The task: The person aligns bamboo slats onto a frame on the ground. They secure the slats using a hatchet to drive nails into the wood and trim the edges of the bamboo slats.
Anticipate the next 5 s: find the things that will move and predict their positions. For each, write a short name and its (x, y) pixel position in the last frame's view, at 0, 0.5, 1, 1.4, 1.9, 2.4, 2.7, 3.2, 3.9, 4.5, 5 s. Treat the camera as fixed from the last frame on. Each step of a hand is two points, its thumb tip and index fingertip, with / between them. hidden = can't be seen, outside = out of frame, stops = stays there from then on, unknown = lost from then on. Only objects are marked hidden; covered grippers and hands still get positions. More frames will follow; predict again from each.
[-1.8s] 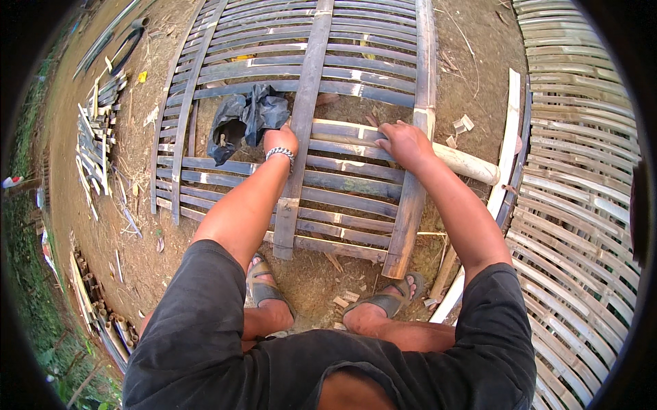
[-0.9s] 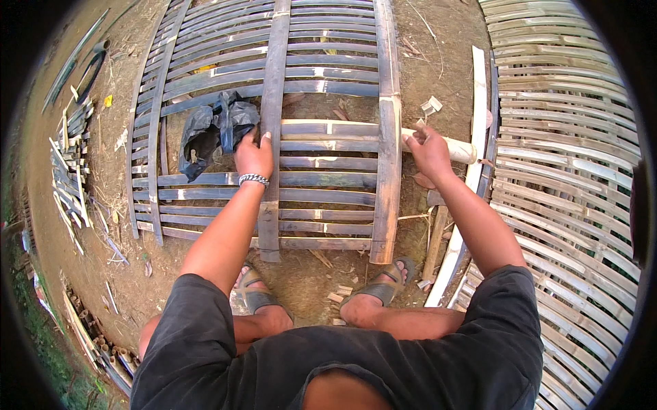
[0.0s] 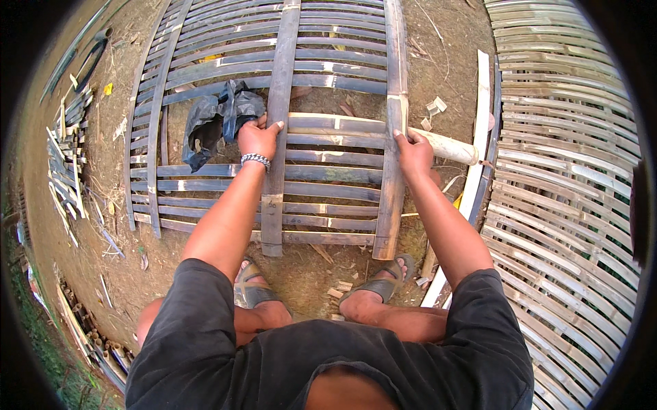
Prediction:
left hand: (283, 125)/(270, 122) (279, 124)/(265, 119) (274, 122)/(267, 119) (274, 124)/(265, 121) (275, 127)/(268, 128) (277, 127)/(269, 128) (278, 140)/(266, 131) (263, 201)/(259, 184) (225, 125)/(225, 118) (220, 105)/(219, 102) (211, 114)/(206, 104)
right hand: (395, 133)/(401, 132) (396, 133)/(403, 133) (395, 132)/(404, 133) (398, 134)/(407, 133) (399, 135)/(408, 132) (399, 135)/(409, 133) (395, 133)/(407, 129) (426, 219)/(436, 201) (425, 238)/(430, 228) (431, 260)/(436, 253) (426, 251)/(430, 243)

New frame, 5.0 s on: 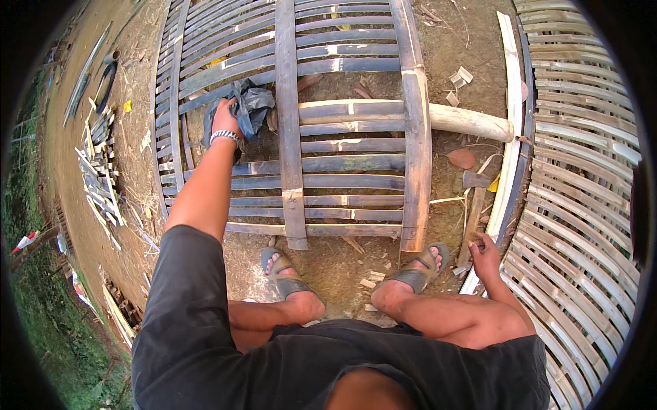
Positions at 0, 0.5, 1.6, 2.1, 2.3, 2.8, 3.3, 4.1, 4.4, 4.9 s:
hatchet with wooden handle: (475, 207) (475, 207) (475, 207) (475, 207) (475, 207) (475, 207) (475, 207) (475, 207) (487, 209) (338, 129)
small metal nail: hidden hidden (228, 113) (247, 120) (285, 120) (296, 109) (298, 102) (297, 108) (297, 105) (301, 100)
left hand: (241, 112)/(235, 102) (259, 109)/(261, 101) (224, 109)/(223, 107) (241, 119)/(240, 114) (283, 116)/(285, 113) (294, 114)/(294, 109) (296, 111)/(297, 101) (295, 110)/(291, 108) (298, 110)/(291, 100) (303, 109)/(294, 94)
right hand: (468, 243)/(472, 233) (476, 265)/(483, 257) (474, 250)/(478, 241) (475, 252)/(480, 242) (474, 251)/(480, 242) (480, 251)/(486, 241) (480, 247)/(485, 238) (472, 245)/(482, 235) (484, 244)/(494, 233) (388, 164)/(384, 136)

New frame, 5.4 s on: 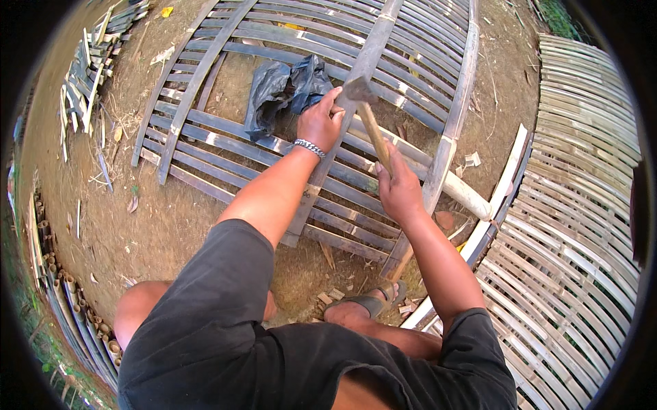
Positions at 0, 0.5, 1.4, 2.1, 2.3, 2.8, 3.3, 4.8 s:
hatchet with wooden handle: (371, 124) (387, 123) (365, 129) (364, 131) (376, 132) (396, 126) (483, 259) (478, 250)
left hand: (341, 114)/(337, 90) (335, 136)/(323, 121) (338, 136)/(329, 126) (337, 137)/(329, 127) (336, 138)/(328, 127) (296, 97)/(295, 98) (288, 84)/(288, 84) (429, 156)/(429, 152)
right hand: (379, 168)/(385, 140) (384, 166)/(395, 139) (379, 170)/(383, 146) (373, 172)/(383, 157) (373, 167)/(384, 158) (395, 171)/(403, 152) (465, 289)/(472, 282) (450, 271)/(452, 268)

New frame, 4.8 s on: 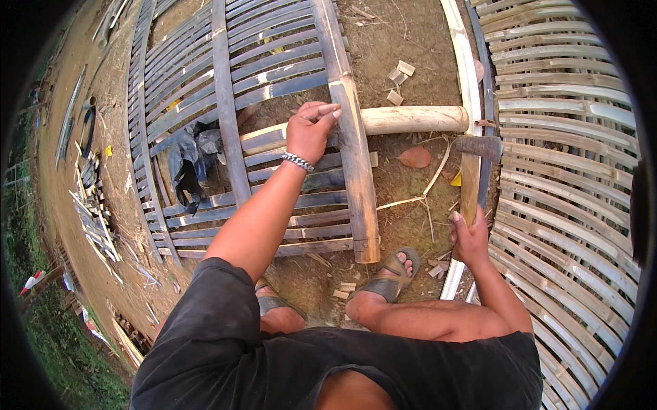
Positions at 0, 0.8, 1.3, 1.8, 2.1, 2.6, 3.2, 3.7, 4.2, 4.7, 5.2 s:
hatchet with wooden handle: (471, 174) (428, 160) (383, 122) (381, 125) (392, 109) (396, 97) (401, 108) (394, 108) (427, 78) (371, 120) (386, 123)
small metal nail: (339, 109) (352, 112) (354, 110) (352, 113) (350, 112) hidden hidden hidden hidden hidden hidden
left hand: (336, 112)/(336, 107) (348, 113)/(345, 111) (351, 113)/(347, 112) (351, 115)/(349, 114) (343, 123)/(332, 105) (334, 131)/(318, 106) (336, 131)/(321, 106) (336, 128)/(331, 111) (337, 128)/(332, 115) stops
right hand: (455, 214)/(460, 206) (436, 206)/(440, 180) (408, 167)/(403, 133) (409, 170)/(405, 135) (411, 160)/(409, 122) (413, 151)/(415, 110) (408, 156)/(407, 119) (411, 161)/(411, 120) (420, 147)/(422, 101) (410, 166)/(395, 130) (422, 169)/(407, 133)

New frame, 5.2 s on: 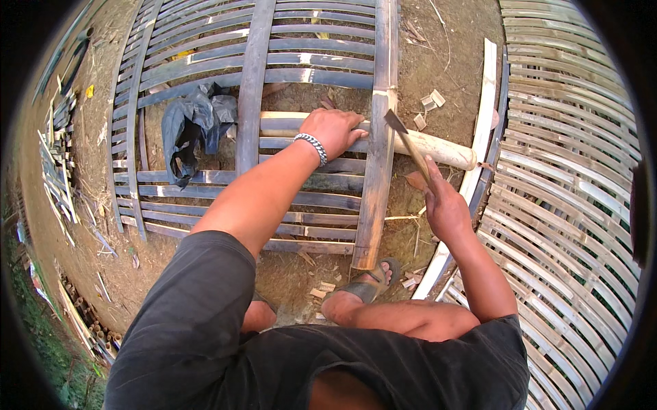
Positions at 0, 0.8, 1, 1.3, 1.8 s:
hatchet with wooden handle: (410, 145) (472, 109) (447, 134) (535, 136) (473, 167)
right hand: (429, 194)/(428, 160) (461, 167)/(476, 135) (437, 179)/(451, 150) (475, 169)/(489, 139) (438, 187)/(449, 160)

